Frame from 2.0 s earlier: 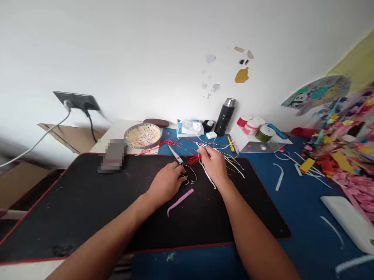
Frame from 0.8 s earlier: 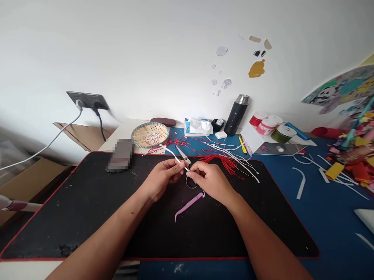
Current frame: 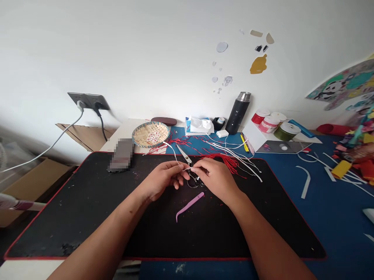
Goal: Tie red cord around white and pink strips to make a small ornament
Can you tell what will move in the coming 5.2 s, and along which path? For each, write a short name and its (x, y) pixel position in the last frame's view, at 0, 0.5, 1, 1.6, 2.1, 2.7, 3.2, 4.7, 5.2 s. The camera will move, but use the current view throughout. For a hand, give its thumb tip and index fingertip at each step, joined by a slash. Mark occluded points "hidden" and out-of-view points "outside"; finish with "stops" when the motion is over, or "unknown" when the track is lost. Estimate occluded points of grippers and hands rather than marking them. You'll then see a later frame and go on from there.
white cord strip: (182, 169) (186, 172) (183, 165) (189, 173) (192, 169) (185, 175) (184, 173) (187, 167) (185, 167)
left hand: (189, 166)/(191, 169) (193, 173)/(196, 181) (187, 161)/(191, 167) (197, 185)/(200, 202) (188, 164)/(188, 174) (185, 163)/(182, 166) (176, 156)/(174, 160) (166, 149)/(164, 154) (176, 157)/(175, 159)
right hand: (193, 167)/(193, 172) (194, 166)/(191, 163) (197, 160)/(195, 158) (185, 173)/(183, 180) (186, 170)/(189, 178) (181, 179)/(183, 188) (182, 178)/(185, 187) (187, 172)/(190, 182) (187, 173)/(189, 184)

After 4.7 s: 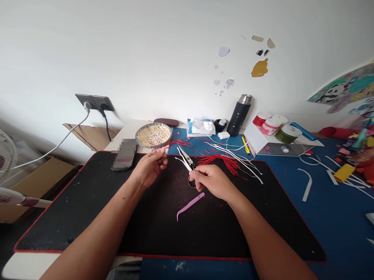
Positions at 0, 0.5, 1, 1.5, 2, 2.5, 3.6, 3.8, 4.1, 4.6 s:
white cord strip: (188, 167) (186, 168) (186, 168) (186, 169) (185, 167) (180, 164) (182, 166) (181, 167) (181, 167) (181, 164)
left hand: (168, 149)/(166, 154) (177, 157)/(177, 160) (176, 163)/(168, 166) (177, 160)/(166, 163) (183, 163)/(187, 162) (174, 153)/(178, 156) (178, 160)/(184, 158) (179, 162)/(186, 158) (178, 159)/(180, 160) (177, 157)/(176, 157)

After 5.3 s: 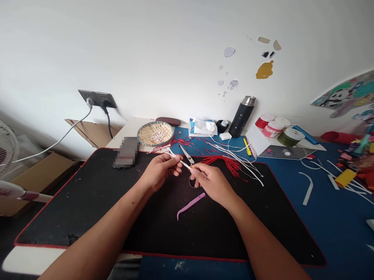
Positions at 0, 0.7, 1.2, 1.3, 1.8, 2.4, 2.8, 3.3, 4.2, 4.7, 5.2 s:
left hand: (184, 158)/(182, 160) (191, 165)/(190, 165) (184, 159)/(182, 162) (185, 159)/(183, 162) (185, 160)/(181, 162) (185, 160)/(181, 161) (187, 160)/(182, 161) (192, 166)/(188, 161) (192, 167)/(191, 164) stops
right hand: (190, 170)/(188, 173) (190, 169)/(189, 175) (192, 170)/(194, 176) (192, 170)/(194, 176) (191, 171)/(193, 176) (192, 170)/(193, 176) (191, 172)/(191, 177) (191, 169)/(191, 177) (192, 170)/(194, 180) (192, 170)/(195, 183) (192, 169)/(194, 179)

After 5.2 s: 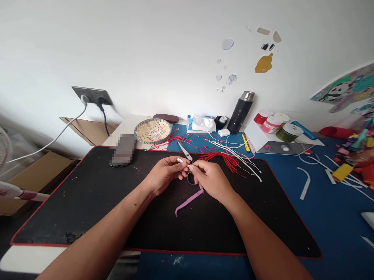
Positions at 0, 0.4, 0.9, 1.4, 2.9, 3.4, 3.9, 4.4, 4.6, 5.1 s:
white cord strip: (186, 164) (186, 166) (185, 166) (186, 164) (187, 166) (192, 169) (192, 171) (192, 172) (192, 171) (188, 165)
left hand: (190, 163)/(190, 164) (191, 165)/(188, 164) (186, 160)/(184, 157) (184, 159)/(184, 158) (186, 162)/(185, 163) (186, 162)/(185, 164) (186, 162)/(186, 162) (186, 161)/(187, 161) (187, 162)/(187, 162) (187, 160)/(187, 158)

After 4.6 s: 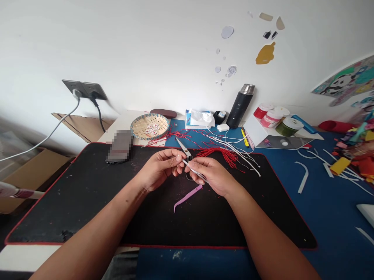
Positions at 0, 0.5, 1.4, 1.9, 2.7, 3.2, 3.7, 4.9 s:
white cord strip: (190, 167) (185, 161) (184, 162) (182, 164) (185, 161) (181, 158) (181, 158) (180, 154)
left hand: (184, 157)/(185, 158) (185, 156)/(185, 154) (186, 160)/(179, 163) (183, 160)/(177, 166) (188, 161)/(190, 160) (179, 152)/(180, 153) (182, 154)/(182, 155) (184, 156)/(187, 156)

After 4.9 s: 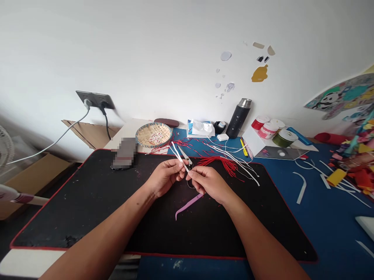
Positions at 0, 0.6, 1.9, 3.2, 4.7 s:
white cord strip: (182, 162) (180, 161) (191, 175) (185, 166) (181, 160)
left hand: (186, 164)/(189, 164) (184, 161)/(186, 161) (195, 178)/(196, 180) (189, 166)/(190, 165) (188, 164)/(188, 162)
right hand: (187, 171)/(187, 181) (189, 169)/(186, 178) (193, 162)/(192, 168) (190, 166)/(193, 173) (188, 168)/(188, 177)

